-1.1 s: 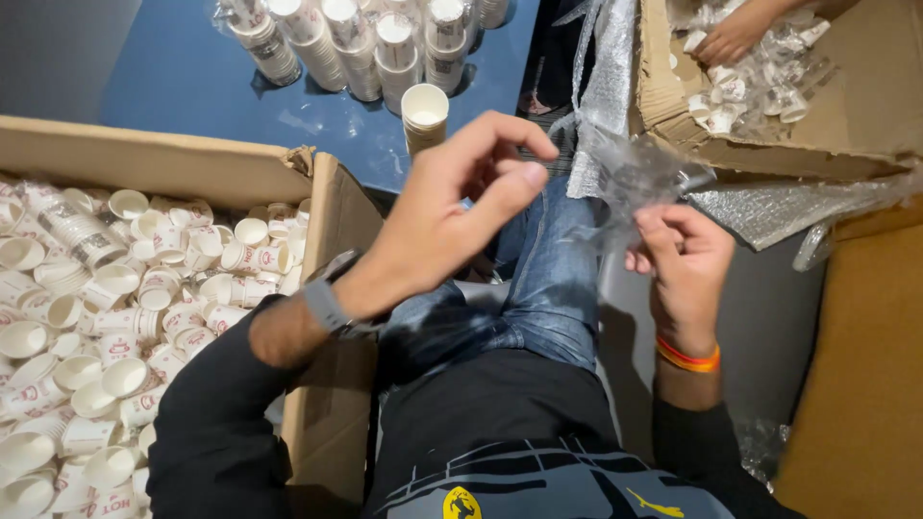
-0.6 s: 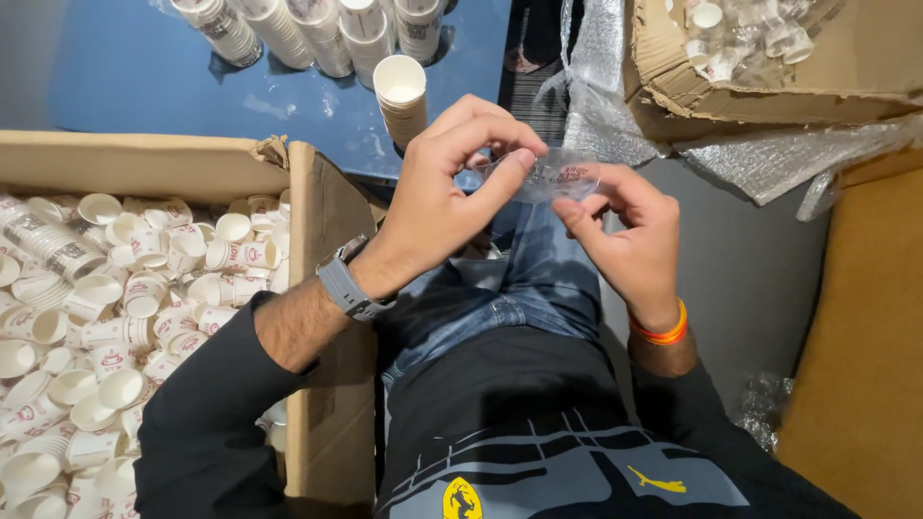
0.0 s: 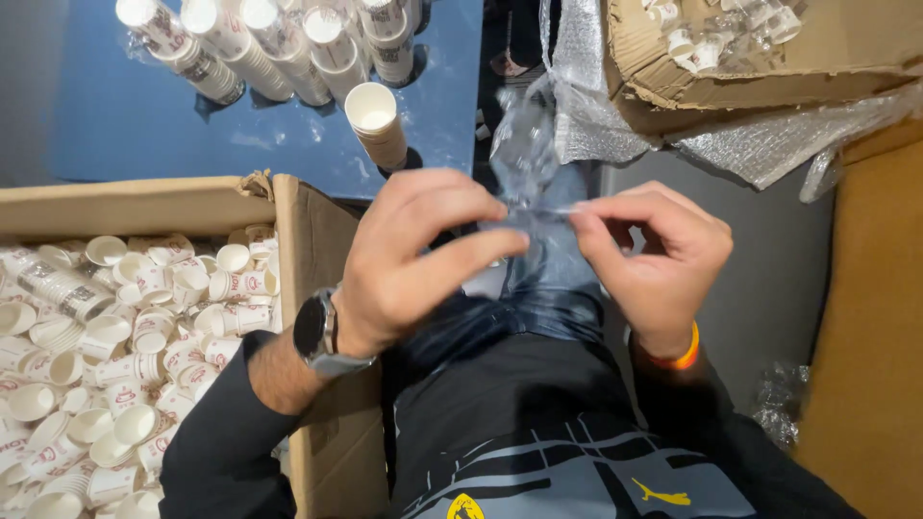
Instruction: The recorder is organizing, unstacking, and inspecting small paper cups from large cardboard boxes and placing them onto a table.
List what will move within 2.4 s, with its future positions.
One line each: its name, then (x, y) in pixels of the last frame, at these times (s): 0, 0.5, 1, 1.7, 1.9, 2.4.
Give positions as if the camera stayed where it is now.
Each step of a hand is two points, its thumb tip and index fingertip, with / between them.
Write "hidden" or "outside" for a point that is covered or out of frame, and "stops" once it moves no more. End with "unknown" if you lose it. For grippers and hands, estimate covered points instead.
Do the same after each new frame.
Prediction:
clear plastic sleeve: (532, 187) (507, 311) (501, 220) (370, 184) (389, 182) (400, 217)
stack of white paper cups: (378, 127) (378, 127) (378, 127) (392, 123) (485, 87) (484, 165)
left hand: (501, 254)/(518, 233) (524, 423)/(506, 460) (512, 227)/(485, 134) (416, 192)/(383, 144) (419, 195)/(389, 146) (442, 229)/(423, 170)
right hand: (584, 211)/(590, 209) (611, 424)/(632, 392) (545, 187)/(547, 179) (398, 161)/(400, 113) (455, 129)/(487, 83) (444, 225)/(478, 127)

